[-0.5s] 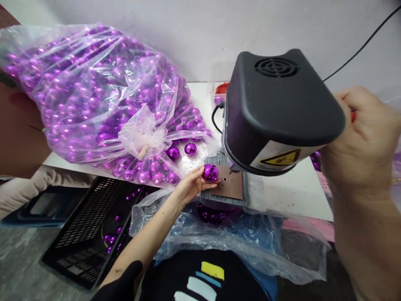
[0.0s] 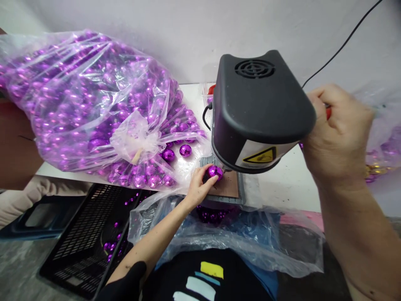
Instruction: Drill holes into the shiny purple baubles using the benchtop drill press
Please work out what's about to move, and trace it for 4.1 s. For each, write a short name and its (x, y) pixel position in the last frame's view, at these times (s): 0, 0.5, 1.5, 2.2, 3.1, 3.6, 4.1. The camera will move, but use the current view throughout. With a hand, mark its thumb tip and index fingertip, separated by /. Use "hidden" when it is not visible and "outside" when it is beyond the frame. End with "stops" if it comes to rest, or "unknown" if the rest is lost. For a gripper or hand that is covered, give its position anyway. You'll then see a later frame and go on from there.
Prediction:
shiny purple bauble: (214, 174) (221, 177) (221, 176) (221, 176) (215, 188) hidden hidden
shiny purple bauble: (185, 151) (185, 151) (185, 151) (185, 151) (185, 151) (187, 151) (210, 171)
drill press lever with red knob: (328, 112) (327, 112) (306, 195) (290, 202) hidden hidden hidden
left hand: (216, 175)/(215, 167) (229, 185)/(224, 169) (229, 185)/(225, 170) (230, 185)/(225, 170) (222, 199)/(220, 181) (192, 154)/(189, 142) (209, 165)/(211, 164)
right hand: (304, 91)/(291, 115) (306, 92)/(292, 116) (277, 185)/(280, 185) (273, 193)/(268, 188) unknown

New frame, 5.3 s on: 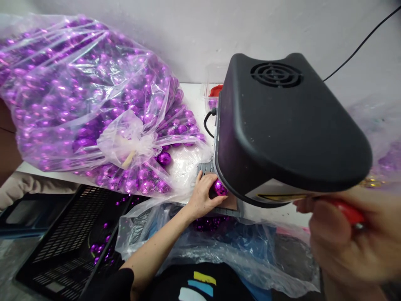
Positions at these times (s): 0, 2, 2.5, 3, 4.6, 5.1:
shiny purple bauble: (220, 187) (213, 227) hidden hidden hidden hidden
shiny purple bauble: (164, 159) (164, 159) (163, 155) (200, 183) (218, 188) (219, 188)
drill press lever with red knob: (341, 212) hidden hidden hidden (318, 227) (300, 229)
left hand: (228, 198)/(224, 180) (211, 238)/(225, 213) (166, 161)/(169, 154) (200, 180)/(204, 179) (228, 196)/(226, 181) (229, 195)/(225, 183)

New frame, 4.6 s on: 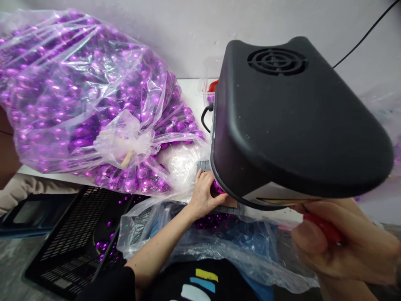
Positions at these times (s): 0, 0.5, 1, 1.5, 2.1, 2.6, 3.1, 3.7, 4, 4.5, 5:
shiny purple bauble: hidden hidden hidden hidden hidden hidden hidden (190, 146) (181, 151) (158, 169) (155, 175)
drill press lever with red knob: (323, 228) (303, 230) (294, 226) (350, 208) hidden hidden (365, 135) (366, 119) (328, 127) (312, 123) (338, 124)
left hand: (229, 194)/(226, 179) (229, 194)/(225, 181) (229, 196)/(223, 179) (227, 190)/(223, 177) (218, 241)/(214, 213) (181, 199)/(183, 190) (165, 163)/(170, 160) (192, 150)/(191, 141) (187, 158)/(188, 144) (156, 165)/(160, 159) (153, 174)/(159, 164)
right hand: (289, 213)/(291, 209) (278, 213)/(279, 209) (269, 210)/(272, 206) (312, 195)/(304, 183) (345, 99)/(319, 127) unknown

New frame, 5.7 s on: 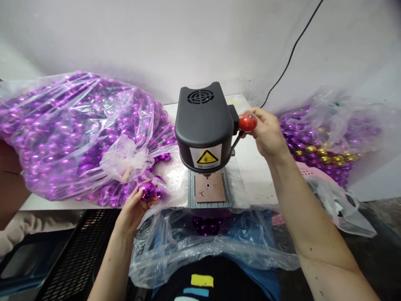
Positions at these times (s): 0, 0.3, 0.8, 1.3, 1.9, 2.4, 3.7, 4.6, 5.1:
shiny purple bauble: (148, 191) (152, 191) (159, 191) (175, 197) (175, 195) (173, 195) stops
left hand: (145, 189)/(152, 180) (149, 189)/(155, 179) (150, 184)/(162, 179) (168, 193)/(178, 187) (169, 192)/(178, 183) (167, 192)/(176, 183) stops
right hand: (244, 111)/(239, 118) (237, 116)/(241, 115) (249, 161)/(249, 161) (240, 189)/(243, 187) (211, 177)/(214, 174) (209, 180)/(212, 173) (217, 177)/(221, 171) (224, 174)/(227, 168) (215, 176)/(215, 169)

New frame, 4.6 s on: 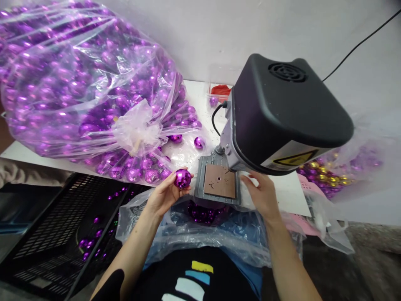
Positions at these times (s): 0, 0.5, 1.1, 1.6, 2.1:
right hand: (243, 172)/(245, 165) (233, 172)/(231, 163) (237, 170)/(236, 163) (224, 173)/(224, 167) (291, 133)/(293, 119)

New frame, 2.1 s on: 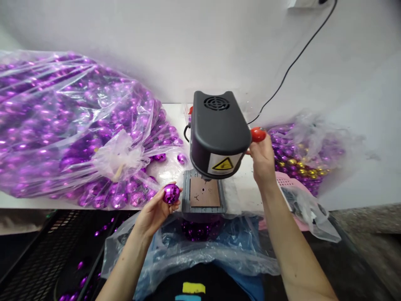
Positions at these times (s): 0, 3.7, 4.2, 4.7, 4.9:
shiny purple bauble: (171, 194) (196, 187) (205, 188) stops
drill press lever with red knob: (258, 135) hidden hidden (252, 136) (236, 133)
left hand: (166, 191)/(175, 182) (201, 191)/(197, 179) (209, 195)/(207, 181) stops

